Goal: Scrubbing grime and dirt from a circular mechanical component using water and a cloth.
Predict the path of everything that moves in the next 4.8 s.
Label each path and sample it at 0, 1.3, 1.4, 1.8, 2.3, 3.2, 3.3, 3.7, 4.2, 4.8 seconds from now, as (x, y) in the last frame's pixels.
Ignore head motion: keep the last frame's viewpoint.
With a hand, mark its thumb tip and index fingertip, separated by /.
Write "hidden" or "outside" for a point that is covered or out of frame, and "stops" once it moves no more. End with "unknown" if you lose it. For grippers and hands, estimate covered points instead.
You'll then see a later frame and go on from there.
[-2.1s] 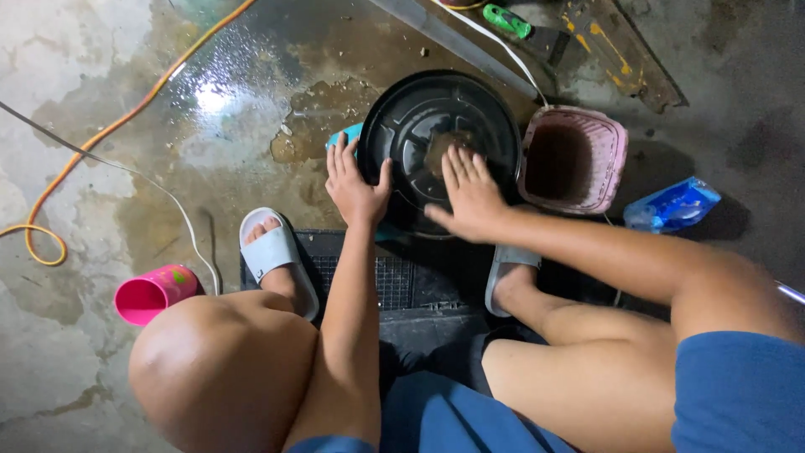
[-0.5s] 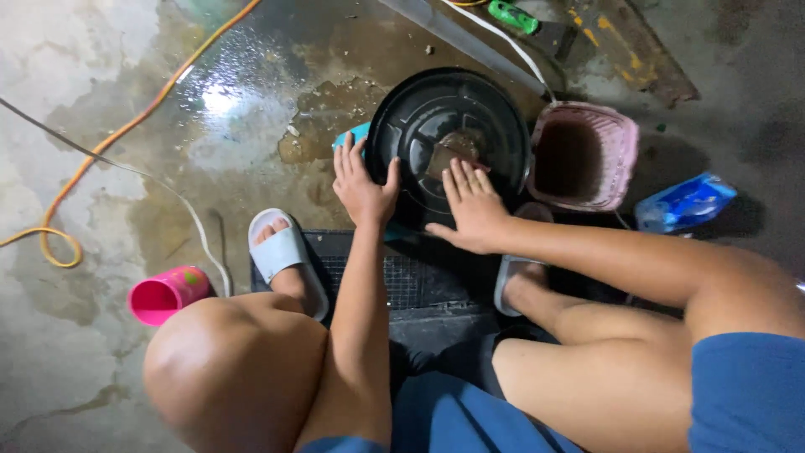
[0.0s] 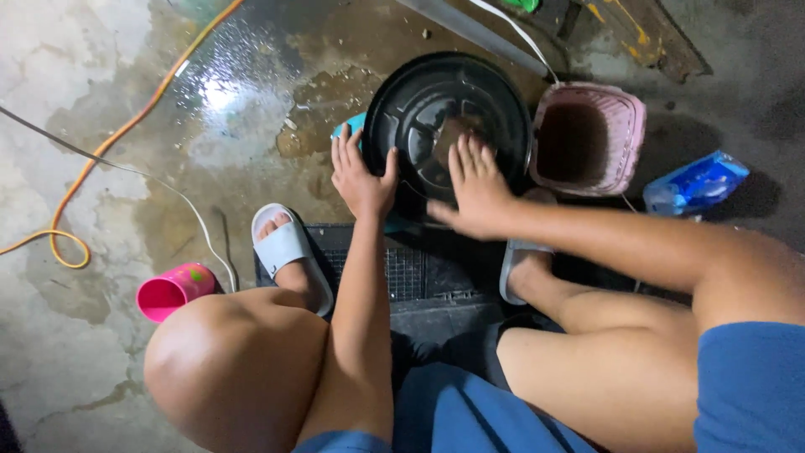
folded brown scrubbing cloth: (458, 138) (477, 103) (457, 141) (451, 147) (436, 156) (432, 153) (445, 111) (440, 133) (450, 107) (456, 104)
right hand: (431, 213)/(454, 151) (440, 176)/(473, 120) (434, 201)/(460, 142) (434, 197)/(449, 141) (425, 210)/(441, 152) (431, 210)/(436, 149) (434, 185)/(444, 127) (431, 205)/(443, 142) (429, 188)/(446, 128) (431, 189)/(448, 126)

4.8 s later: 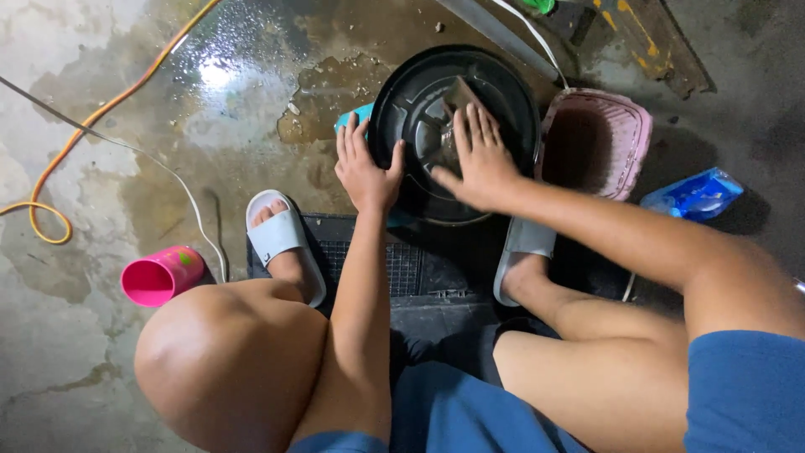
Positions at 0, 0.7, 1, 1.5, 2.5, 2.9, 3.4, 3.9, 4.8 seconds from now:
folded brown scrubbing cloth: (464, 101) (447, 148) (448, 143) (460, 106) (451, 136) (453, 118) (458, 110) (483, 90) (467, 125)
right hand: (433, 187)/(454, 123) (432, 220)/(440, 155) (427, 221)/(438, 149) (427, 208)/(441, 132) (424, 213)/(436, 146) (425, 196)/(440, 133) (429, 195)/(437, 132) (476, 142)/(482, 88) (479, 152)/(455, 132)

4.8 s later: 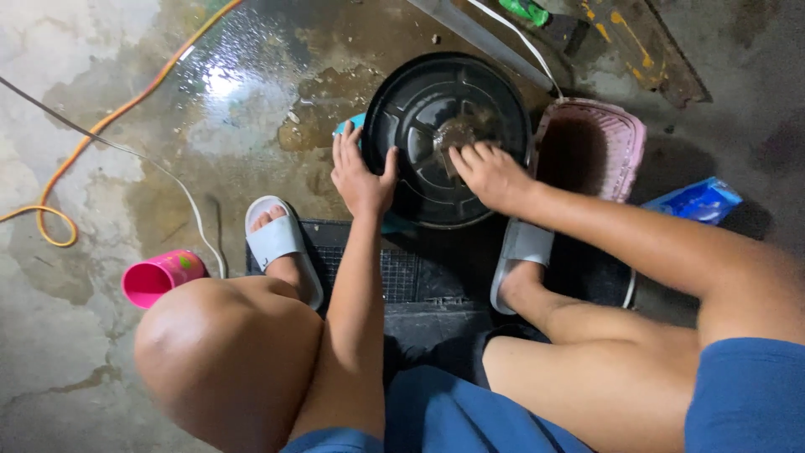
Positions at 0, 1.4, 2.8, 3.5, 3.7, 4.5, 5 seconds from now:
folded brown scrubbing cloth: (460, 141) (467, 139) (474, 132) (451, 138) (454, 136) (450, 129) (456, 121)
right hand: (472, 167)/(449, 147) (438, 163)/(456, 122) (452, 161)/(457, 129) (444, 169)/(442, 136) (445, 173)/(443, 139) (440, 156)/(444, 140) (438, 171)/(444, 132)

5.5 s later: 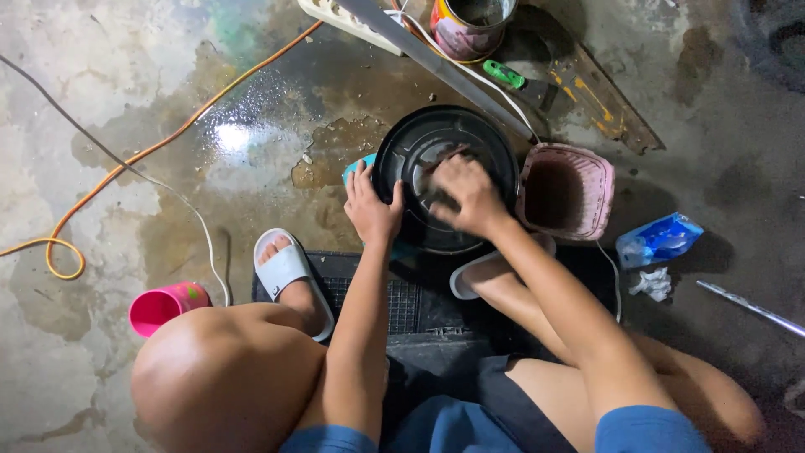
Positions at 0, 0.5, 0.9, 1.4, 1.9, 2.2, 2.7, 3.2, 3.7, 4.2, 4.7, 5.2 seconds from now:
folded brown scrubbing cloth: (449, 164) (457, 165) (445, 173) (448, 190) (464, 178) (461, 173) (464, 169) (456, 178) (439, 187) (456, 171) (466, 155) (481, 176)
right hand: (431, 211)/(434, 176) (430, 196)/(431, 176) (438, 196)/(437, 177) (420, 215)/(442, 182) (417, 204)/(451, 169) (419, 205)/(447, 171) (448, 189)/(455, 167) (450, 192)/(454, 171) (436, 202)/(440, 182) (436, 192)/(439, 171) (452, 182)/(457, 161) (471, 195)/(478, 177)

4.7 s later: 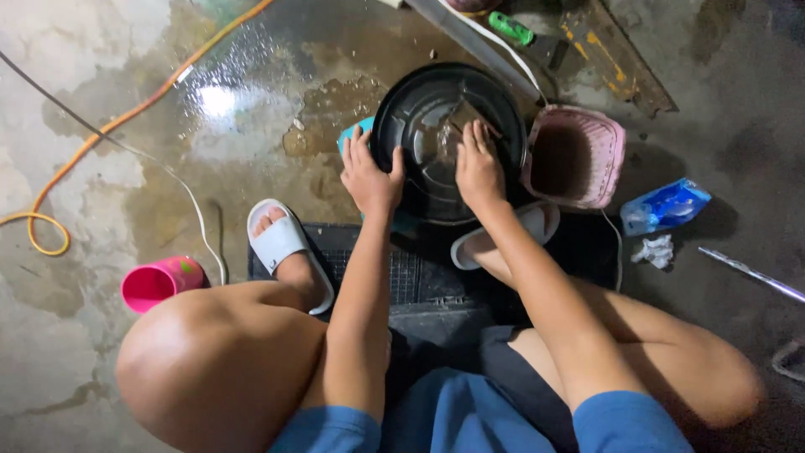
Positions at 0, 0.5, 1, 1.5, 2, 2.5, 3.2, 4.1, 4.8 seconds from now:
folded brown scrubbing cloth: (469, 122) (483, 145) (456, 158) (450, 144) (457, 141) (445, 150) (441, 146) (450, 148) (450, 154)
right hand: (453, 152)/(459, 128) (473, 166)/(480, 146) (435, 178)/(461, 140) (417, 178)/(454, 131) (425, 172)/(469, 127) (412, 185)/(455, 133) (414, 175)/(446, 129) (423, 173)/(453, 129) (418, 186)/(448, 140)

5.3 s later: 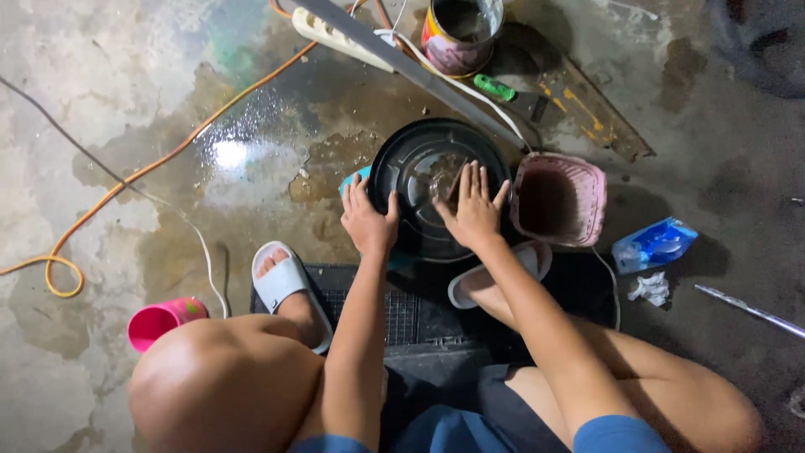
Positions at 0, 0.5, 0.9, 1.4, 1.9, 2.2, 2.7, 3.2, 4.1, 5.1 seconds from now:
folded brown scrubbing cloth: (462, 184) (447, 194) (460, 181) (453, 184) (440, 201) (439, 202) (440, 189) (444, 192) (456, 192) (452, 194)
right hand: (429, 210)/(461, 170) (423, 218)/(449, 175) (428, 209)/(460, 168) (426, 214)/(455, 171) (410, 225)/(446, 184) (408, 222)/(445, 183) (405, 217)/(442, 180) (410, 223)/(443, 183) (423, 216)/(458, 179) (419, 215)/(452, 179)

